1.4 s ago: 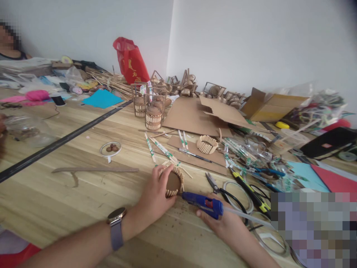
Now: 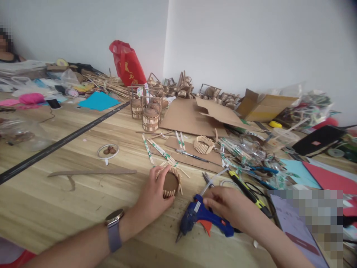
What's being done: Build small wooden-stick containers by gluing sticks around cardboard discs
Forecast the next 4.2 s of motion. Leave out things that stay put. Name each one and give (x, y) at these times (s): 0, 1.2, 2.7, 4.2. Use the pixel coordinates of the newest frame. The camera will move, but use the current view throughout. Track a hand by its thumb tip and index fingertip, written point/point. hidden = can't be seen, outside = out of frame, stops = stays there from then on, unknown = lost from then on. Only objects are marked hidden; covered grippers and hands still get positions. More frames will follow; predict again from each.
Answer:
blue hot glue gun: (200, 214) (198, 217) (198, 217) (220, 199)
right hand: (204, 199)/(211, 209) (185, 191)/(181, 195) (176, 192)/(175, 193) (212, 205)/(212, 204)

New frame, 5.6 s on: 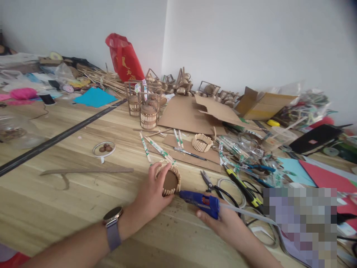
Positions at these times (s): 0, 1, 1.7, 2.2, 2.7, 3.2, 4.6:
blue hot glue gun: (203, 203) (202, 203) (202, 204) (202, 205) (211, 202) (203, 219) (205, 230)
right hand: (195, 209)/(191, 202) (195, 210)/(191, 203) (195, 211)/(195, 206) (195, 212)/(195, 206) (201, 209)/(197, 204) (201, 220)/(215, 235) (189, 184)/(186, 185)

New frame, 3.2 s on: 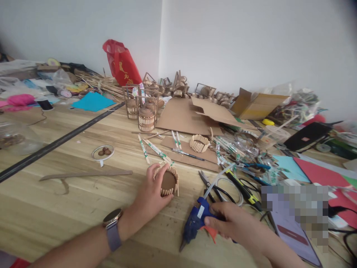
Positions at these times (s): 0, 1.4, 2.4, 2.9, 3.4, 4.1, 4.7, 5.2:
blue hot glue gun: (200, 217) (201, 227) stops
short wooden stick: hidden (184, 188) (187, 191) (186, 194) (179, 194) (177, 194) hidden hidden
right hand: (200, 219)/(214, 233) (188, 184)/(185, 185) (192, 194)/(183, 185) (191, 192)/(185, 193) (182, 192)/(179, 195) (179, 193)/(176, 196) (175, 194)/(175, 194) (175, 193)/(176, 191)

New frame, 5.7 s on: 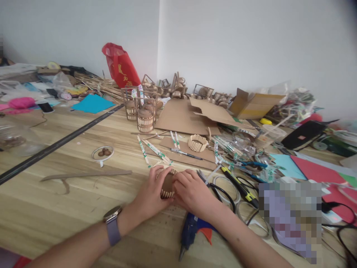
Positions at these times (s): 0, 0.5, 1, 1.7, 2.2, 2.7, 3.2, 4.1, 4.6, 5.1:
blue hot glue gun: (194, 226) (194, 226) (194, 226) (199, 217) (222, 163) (208, 156) stops
round stick container with cardboard base: (168, 183) (169, 183) (169, 183) (168, 183) (167, 182) (171, 186) (177, 186) (178, 184) stops
brown paper strip: hidden hidden hidden hidden hidden hidden hidden (196, 168) (185, 172) (179, 171)
left hand: (168, 195)/(172, 168) (170, 195)/(171, 167) (168, 196)/(169, 166) (167, 194)/(169, 167) (167, 191)/(166, 165) (169, 198)/(172, 170) (176, 204)/(173, 175) (172, 182)/(172, 154) (169, 173)/(163, 187) (159, 175)/(158, 174)
right hand: (173, 192)/(174, 191) (176, 196)/(173, 189) (186, 185)/(183, 180) (218, 226)/(210, 220) (229, 176)/(233, 177) (215, 163)/(217, 164) (216, 152)/(217, 153) (205, 166)/(205, 172) stops

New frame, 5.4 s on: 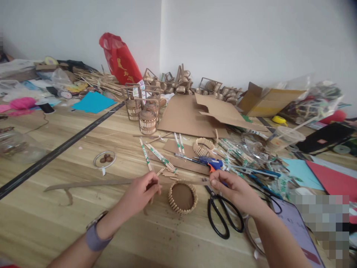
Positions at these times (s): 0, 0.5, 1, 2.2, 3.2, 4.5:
brown paper strip: (183, 182) (182, 186) (181, 182) hidden (189, 215) (190, 211)
left hand: (161, 184)/(158, 189) (158, 176)/(154, 193) (158, 183)/(150, 194) (143, 202)/(154, 202) (174, 228)/(177, 229) (186, 212)/(190, 211)
right hand: (208, 180)/(213, 187) (210, 183)/(213, 189) (211, 177)/(212, 183) (212, 197)/(210, 204) (196, 216)/(190, 220) (195, 212)/(196, 215)

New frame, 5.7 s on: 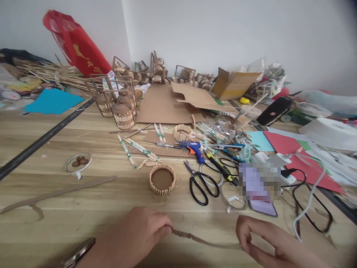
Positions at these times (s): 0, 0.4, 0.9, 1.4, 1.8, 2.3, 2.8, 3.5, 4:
brown paper strip: (192, 237) (189, 229) (188, 231) (188, 226) (188, 226) (188, 227) (171, 248) (168, 248) (166, 250)
thin tape roll: (234, 195) (241, 209) (287, 223) (322, 230) (319, 221) stops
thin white tape roll: (211, 175) (211, 175) (211, 175) (211, 175) (211, 175) (232, 172) (189, 205) (182, 210) (184, 197)
left hand: (165, 227)/(170, 237) (165, 224)/(170, 227) (163, 225)/(170, 227) (163, 228)/(174, 231) (166, 229)/(173, 231) (169, 230)/(173, 232) (161, 209)/(161, 208) (168, 217)/(170, 214) (165, 213)/(170, 217)
right hand: (245, 244)/(248, 255) (232, 207)/(231, 210) (272, 219)/(270, 219) (306, 213)/(298, 212) (221, 187)/(207, 178) (237, 170)/(237, 165) (210, 206)/(210, 200) (178, 213)/(175, 214) (177, 212)/(173, 214)

